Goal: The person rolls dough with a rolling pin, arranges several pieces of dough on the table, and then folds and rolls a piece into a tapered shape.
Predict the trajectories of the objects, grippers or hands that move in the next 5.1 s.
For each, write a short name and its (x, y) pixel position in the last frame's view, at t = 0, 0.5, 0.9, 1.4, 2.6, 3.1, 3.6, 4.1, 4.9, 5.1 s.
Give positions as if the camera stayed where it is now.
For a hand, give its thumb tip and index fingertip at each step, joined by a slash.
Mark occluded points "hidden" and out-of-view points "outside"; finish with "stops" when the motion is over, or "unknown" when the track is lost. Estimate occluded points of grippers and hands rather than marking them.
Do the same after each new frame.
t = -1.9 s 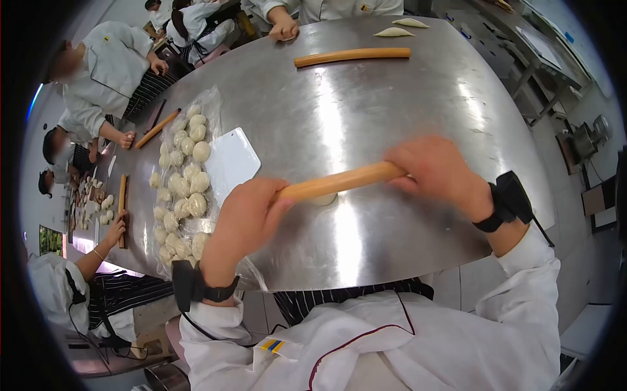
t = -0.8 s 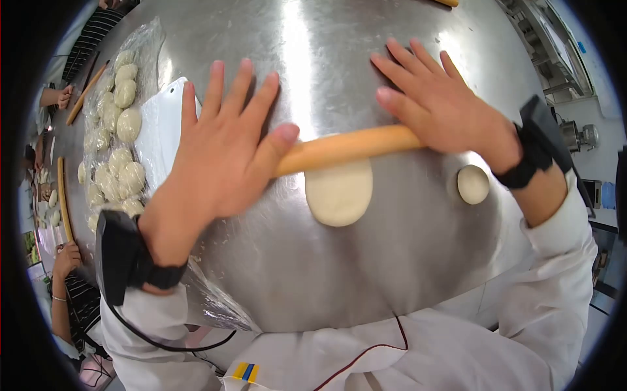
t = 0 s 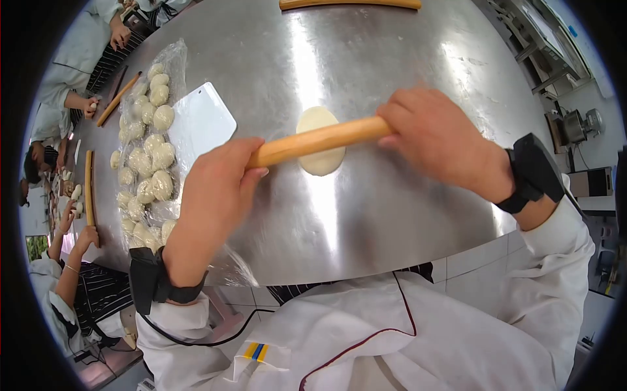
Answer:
wooden rolling pin: (321, 140) (317, 136) (328, 101) (341, 95) (308, 135) stops
clear plastic wrap: (152, 161) (152, 161) (152, 161) (152, 161) (152, 161) (152, 161) (152, 161) (152, 161) (147, 194) (139, 199)
oval piece of dough: (320, 142) (320, 142) (320, 142) (320, 142) hidden (258, 239) (291, 175) (338, 95) (354, 104) (354, 104)
small dough ball: (441, 140) (441, 140) (441, 140) (437, 99) hidden (269, 247) (588, 147) (441, 159) stops
left hand: (256, 169)/(257, 141) (282, 166)/(265, 117) (280, 85)/(266, 62) (278, 107)/(283, 88) (363, 115)/(337, 125) (210, 231)/(218, 226) (474, 154)/(463, 78) (252, 113)/(257, 66) (125, 263)/(122, 257) (136, 286)/(130, 280)
right hand: (385, 141)/(389, 122) (372, 146)/(364, 99) (357, 78)/(359, 51) (437, 116)/(422, 87) (381, 67)/(377, 60) (261, 210)/(267, 212) (574, 134)/(589, 107) (460, 135)/(505, 104) (158, 198)/(155, 198) (138, 213)/(136, 208)

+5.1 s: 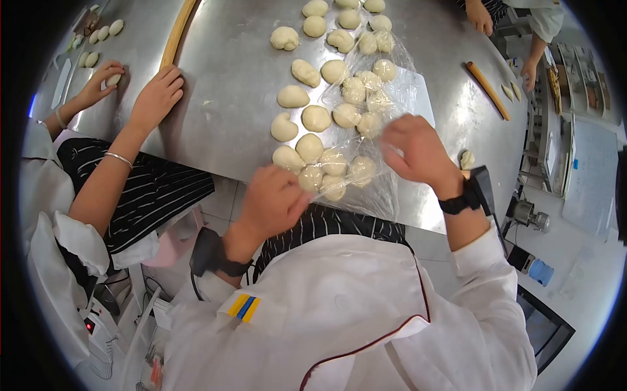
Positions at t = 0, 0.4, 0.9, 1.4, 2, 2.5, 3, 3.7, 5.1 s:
clear plastic wrap: (361, 127) (373, 118) (373, 118) (373, 118) (373, 118) (372, 126) (356, 136) (355, 149) (395, 138)
dough ball: (315, 118) (312, 115) (457, 173) (461, 178) (481, 154) stops
dough ball: (310, 148) (312, 147) (305, 151) (300, 129) (458, 143) (474, 135) stops
dough ball: (334, 162) (334, 162) (334, 162) (334, 162) (334, 162) (334, 162) (334, 162) (328, 161) (493, 165)
left hand: (310, 203)/(306, 196) (307, 156)/(314, 138) (309, 160)/(308, 145) (316, 106)/(313, 111) (474, 160)/(480, 154) (340, 180)/(342, 176) (297, 169)/(272, 145) (319, 219)/(311, 212) (329, 192)/(346, 176)
right hand: (388, 153)/(383, 145) (326, 125)/(316, 113) (478, 163)/(471, 157) (487, 169)/(479, 175) (492, 189)/(506, 176) (406, 188)/(409, 184) (329, 165)/(341, 157) (330, 169)/(319, 152) (424, 184)/(426, 179)

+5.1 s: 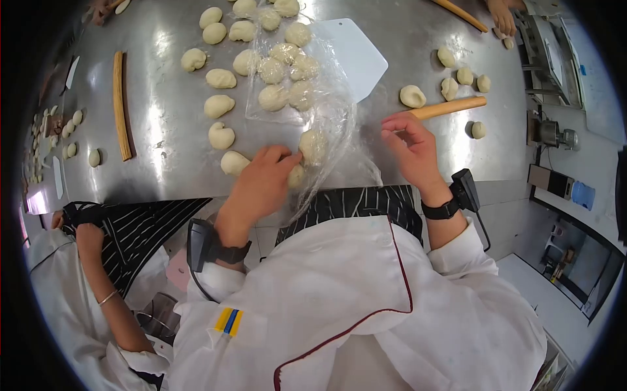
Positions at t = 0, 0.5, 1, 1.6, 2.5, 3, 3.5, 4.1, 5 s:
clear plastic wrap: (309, 103) (309, 103) (309, 103) (309, 103) (290, 90) (260, 81) (239, 95) (243, 65) (213, 27)
dough ball: (295, 176) (326, 179) (454, 126) (424, 139) stops
dough ball: (313, 145) (313, 145) (316, 149) (392, 169) hidden hidden hidden hidden hidden
left hand: (282, 179)/(294, 157) (297, 194)/(298, 173) (305, 163)/(323, 131) (362, 199)/(384, 169) (258, 102)/(248, 98) (230, 76)/(197, 65) (207, 186)/(205, 180) (203, 169)/(198, 166) outside
right hand: (385, 133)/(385, 126) (329, 185)/(329, 158) (455, 127)/(473, 123) (379, 174)/(376, 151) (260, 38)/(228, 38) (187, 7)/(209, 10) outside outside unknown

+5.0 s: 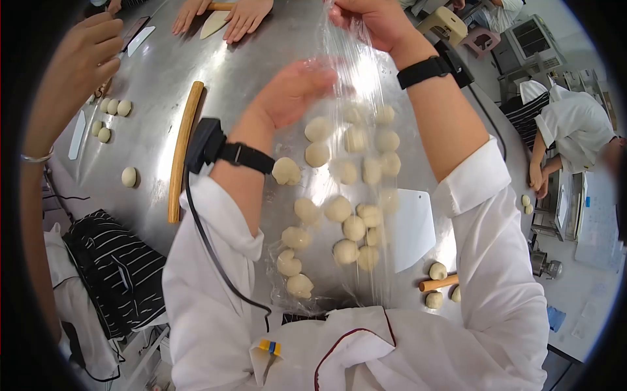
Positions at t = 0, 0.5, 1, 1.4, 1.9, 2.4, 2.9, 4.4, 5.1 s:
wooden rolling pin: (441, 282) (441, 282) (441, 282) (441, 282) (441, 282) (504, 278) (509, 261) stops
clear plastic wrap: (343, 186) (341, 172) (390, 245) stops
dough ball: (493, 254) (493, 254) (493, 254) (493, 254) (493, 254) (493, 254) (490, 250) (489, 278) (448, 256)
dough ball: (438, 271) (438, 271) (438, 271) (438, 271) (438, 271) (438, 271) (442, 265) (410, 290) (407, 288)
left hand: (321, 65)/(328, 57) (245, 53)/(227, 61) (268, 139)/(262, 110) (266, 253)/(265, 230) (430, 304)/(440, 295) (454, 287)/(462, 271) (448, 266)/(452, 262) (422, 284)/(424, 283) (420, 284)/(422, 281)
right hand: outside (420, 78)/(425, 82) (423, 97)/(432, 81) (404, 197)/(415, 177) (477, 296)/(486, 292) (504, 288)/(510, 279) (489, 255)/(493, 251) (489, 273)/(492, 272) (460, 277)/(465, 269)

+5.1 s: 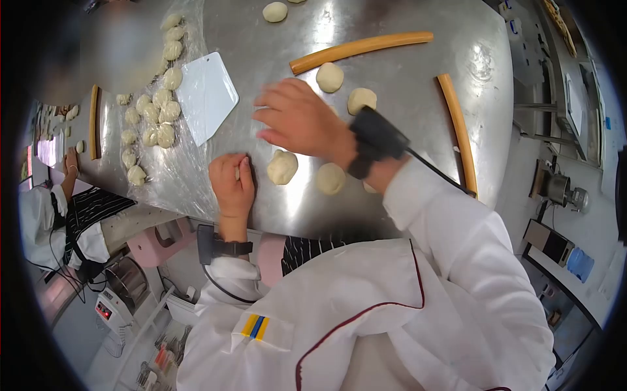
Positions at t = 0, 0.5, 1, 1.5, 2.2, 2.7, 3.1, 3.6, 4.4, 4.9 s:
oval piece of dough: (323, 121) (323, 121) (323, 121) (323, 121) (323, 121) (323, 121) (317, 123) (358, 132) (410, 148) (382, 71)
dough ball: (279, 117) (244, 117) stops
dough ball: (236, 173) (443, 172) (412, 178) (419, 155) (430, 155) (378, 126) (271, 105) stops
dough ball: (331, 178) (331, 178) (331, 178) (331, 178) (331, 178) (331, 178) (327, 175) (305, 187) (303, 173) (261, 188)
dough ball: (282, 167) (251, 193) (274, 190) (268, 177) (266, 174) (225, 186) (225, 173) stops
left hand: (247, 165)/(244, 159) (266, 182)/(262, 178) (292, 187)/(290, 183) (293, 177)/(294, 174) (291, 177)/(287, 176) (230, 176)/(224, 173) (338, 197)/(335, 176) (327, 184)/(324, 182) (319, 173)/(322, 170) (313, 191)/(312, 172)
right hand: (261, 136)/(260, 119) (423, 165)/(429, 160) (402, 174)/(405, 172) (407, 156)/(412, 155) (420, 150)/(422, 147) (353, 120)/(362, 121) (308, 139)/(302, 127) (402, 157)/(404, 154) (408, 143)/(415, 146) (408, 50)/(406, 50)

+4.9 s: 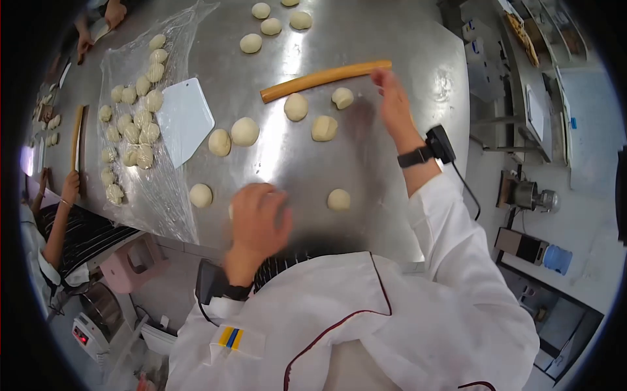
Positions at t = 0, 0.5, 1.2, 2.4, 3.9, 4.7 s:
small dough ball: (339, 199) (299, 217) (314, 189) (304, 177) hidden (286, 159)
dough ball: (324, 128) (375, 162) (382, 184) hidden (381, 189) (381, 189)
dough ball: (296, 108) (296, 108) (296, 108) (293, 105) (380, 132) (307, 130)
left hand: (284, 211)/(283, 193) (319, 226)/(322, 223) (329, 183)/(331, 181) (312, 191)/(314, 171) (324, 164)/(323, 149) (229, 174)/(212, 139)
right hand: (368, 80)/(367, 80) (366, 167)/(368, 161) (365, 184)/(366, 182) (285, 114)/(294, 95) (343, 122)/(350, 117) (310, 112)/(314, 89)

